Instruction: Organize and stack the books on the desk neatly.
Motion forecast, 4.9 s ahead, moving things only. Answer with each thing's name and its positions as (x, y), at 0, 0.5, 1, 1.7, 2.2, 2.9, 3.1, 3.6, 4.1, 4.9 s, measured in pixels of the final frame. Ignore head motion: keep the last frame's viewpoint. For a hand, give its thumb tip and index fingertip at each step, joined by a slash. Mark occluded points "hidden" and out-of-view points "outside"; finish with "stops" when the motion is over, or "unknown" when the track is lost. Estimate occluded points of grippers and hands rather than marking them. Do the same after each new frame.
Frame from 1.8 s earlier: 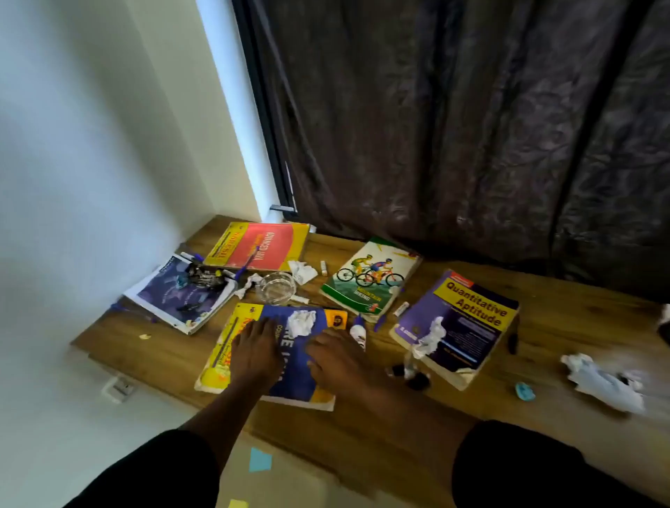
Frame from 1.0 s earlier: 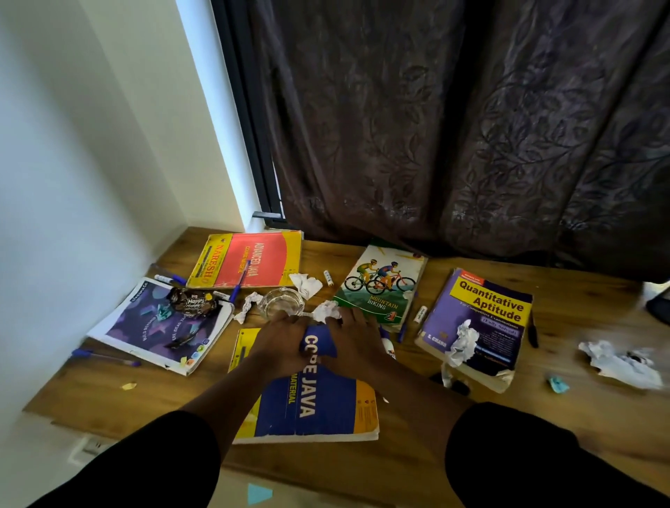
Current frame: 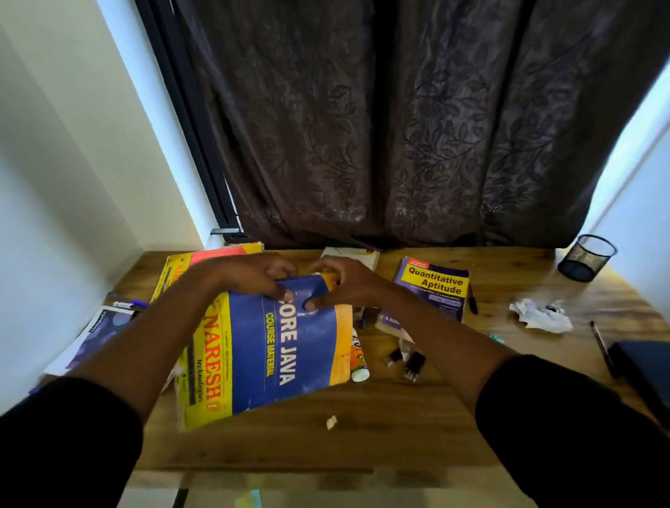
blue and yellow Core Java book: (267, 348) (379, 272) (509, 340) (539, 402) (533, 386) (539, 360) stops
red and yellow Advanced Java book: (204, 262) (204, 262) (204, 262) (204, 262) (204, 262) (204, 262) (204, 262) (204, 262) (217, 279) (213, 281)
left hand: (296, 299)/(291, 291) (394, 235)/(373, 230) (498, 306)/(493, 296) (520, 365)/(509, 357) (517, 343)/(500, 342) (333, 302)/(325, 296) (281, 294)/(273, 295) (240, 294)/(238, 285) (192, 283)/(175, 287) (171, 261)/(165, 267)
right hand: (305, 306)/(309, 274) (423, 272)/(442, 278) (552, 321)/(563, 330) (587, 370)/(599, 367) (554, 351)/(568, 318) (375, 299)/(368, 284) (330, 299)/(324, 284) (312, 291)/(311, 279) (246, 274)/(250, 262) (243, 285)/(247, 275)

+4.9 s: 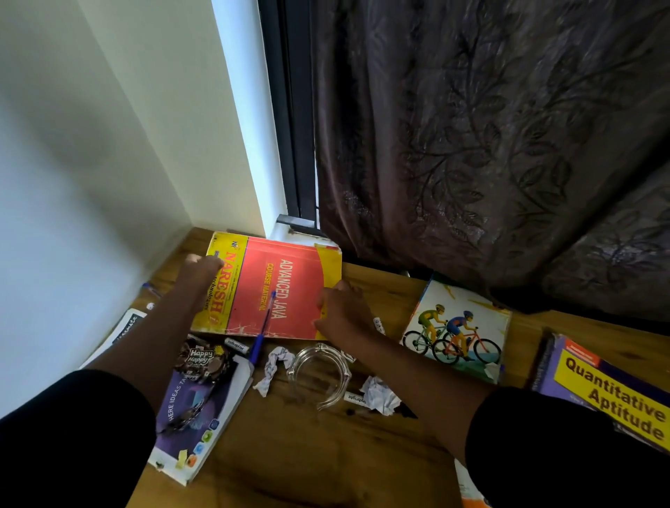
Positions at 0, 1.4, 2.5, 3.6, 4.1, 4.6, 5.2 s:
red and yellow Advanced Java book: (269, 287) (286, 223) outside outside outside outside outside
purple Quantitative Aptitude book: (607, 396) (607, 396) (607, 396) (607, 396) (607, 396) (607, 396) (599, 441)
left hand: (223, 264)/(214, 265) (202, 209)/(197, 187) outside outside outside (582, 486)/(584, 461) (588, 418)/(546, 395)
right hand: (313, 322)/(320, 307) (371, 232)/(368, 218) outside outside outside outside (608, 486)/(645, 435)

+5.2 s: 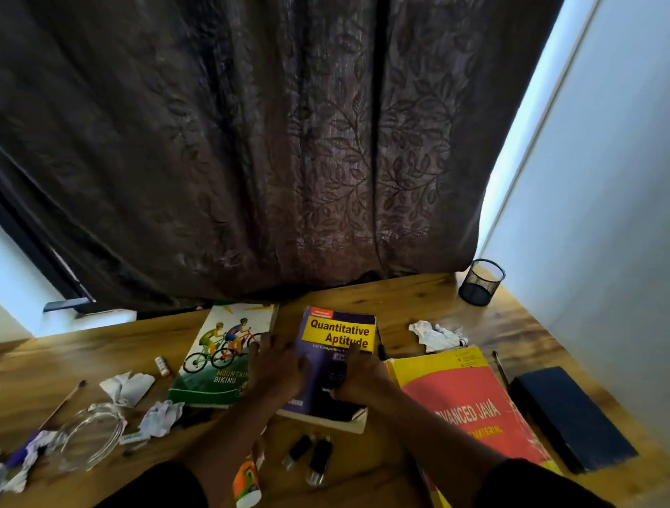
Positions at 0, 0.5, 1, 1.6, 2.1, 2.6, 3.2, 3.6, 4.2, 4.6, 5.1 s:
purple Quantitative Aptitude book: (330, 367) (332, 360) (332, 333) (405, 332) (471, 419) (470, 420) (469, 401) stops
left hand: (309, 354)/(294, 352) (321, 337)/(314, 341) (325, 306)/(316, 297) (378, 319)/(382, 313) (435, 400)/(430, 400) (439, 403)/(427, 411) (286, 442)/(274, 414) (256, 455)/(244, 427) (205, 379)/(188, 362) (217, 343)/(197, 332) (211, 311)/(209, 304)
right hand: (331, 393)/(352, 348) (329, 379)/(363, 339) (335, 342)/(366, 324) (428, 311)/(422, 315) (478, 384)/(481, 384) (476, 388)/(494, 373) (309, 486)/(300, 440) (270, 471)/(263, 418) (237, 370)/(242, 359) (242, 363)/(243, 349) (229, 356)/(245, 341)

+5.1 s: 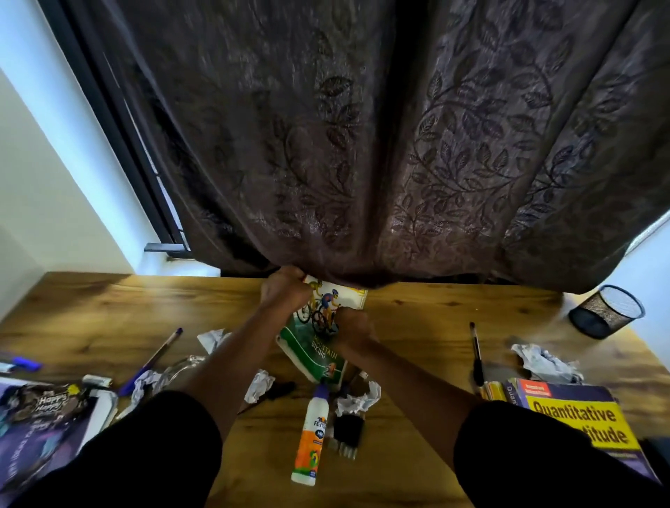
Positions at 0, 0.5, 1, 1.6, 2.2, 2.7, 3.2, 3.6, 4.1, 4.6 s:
green Mountain Biking notebook: (320, 329) (299, 312) (354, 375) (449, 487) (427, 488) (414, 403) stops
purple and white Classmate notebook: (47, 435) (47, 435) (47, 435) (47, 435) (47, 435) (47, 435) (47, 435) outside outside outside
left hand: (309, 288)/(305, 279) (285, 274)/(278, 272) (318, 373)/(321, 353) (422, 459)/(411, 457) (392, 458)/(378, 448) (215, 449)/(200, 439) (22, 488)/(17, 489) outside outside outside
right hand: (319, 337)/(333, 324) (315, 306)/(321, 300) (395, 345)/(407, 347) (490, 440)/(491, 401) (466, 451)/(462, 426) (321, 430)/(316, 399) outside/(83, 500) outside/(45, 458) (4, 503)/outside (46, 437)/(44, 411)

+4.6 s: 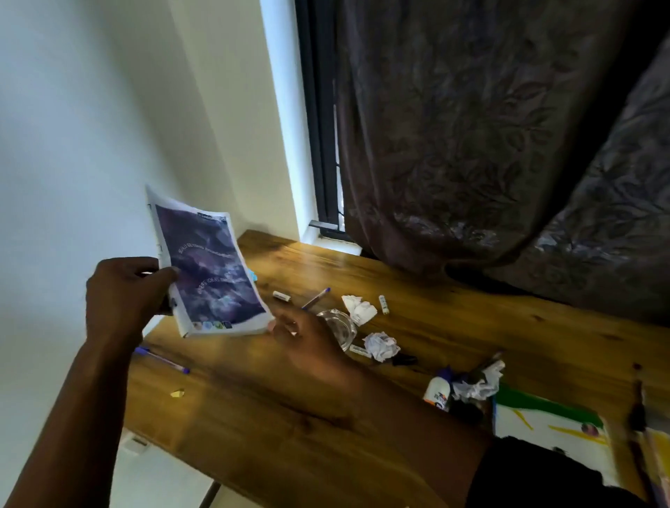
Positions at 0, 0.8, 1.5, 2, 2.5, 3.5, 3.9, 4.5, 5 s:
purple and white Classmate notebook: (207, 269) (514, 435) (551, 499) (541, 498) (550, 483) stops
left hand: (176, 268)/(176, 274) (487, 449)/(488, 449) (522, 500)/(528, 486) (519, 492)/(506, 468) outside outside outside outside outside
right hand: (270, 322)/(267, 307) (602, 469)/(600, 452) outside outside outside outside outside outside outside

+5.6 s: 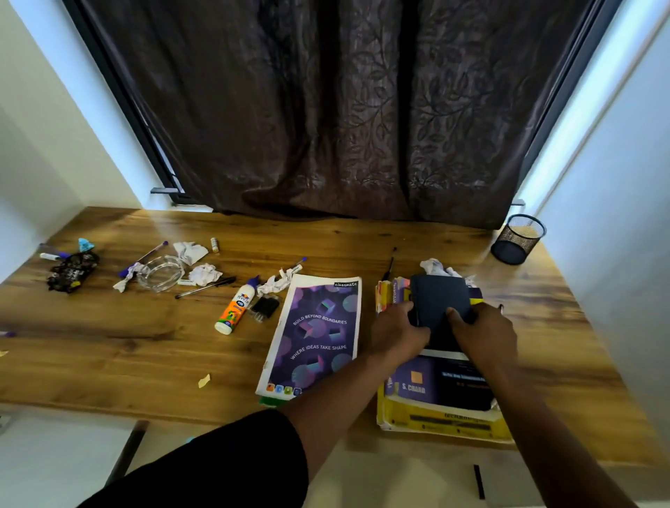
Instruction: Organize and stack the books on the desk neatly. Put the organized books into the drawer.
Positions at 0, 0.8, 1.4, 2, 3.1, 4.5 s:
wooden desk drawer: hidden (444, 498) (444, 498) (427, 464) outside outside
left hand: (430, 329)/(413, 301) (372, 369)/(381, 364) (337, 497)/(347, 504) (322, 439)/(355, 433) outside/(357, 507) outside
right hand: (450, 308)/(463, 321) (451, 356)/(467, 341) (426, 478)/(419, 482) (502, 457)/(486, 463) outside outside

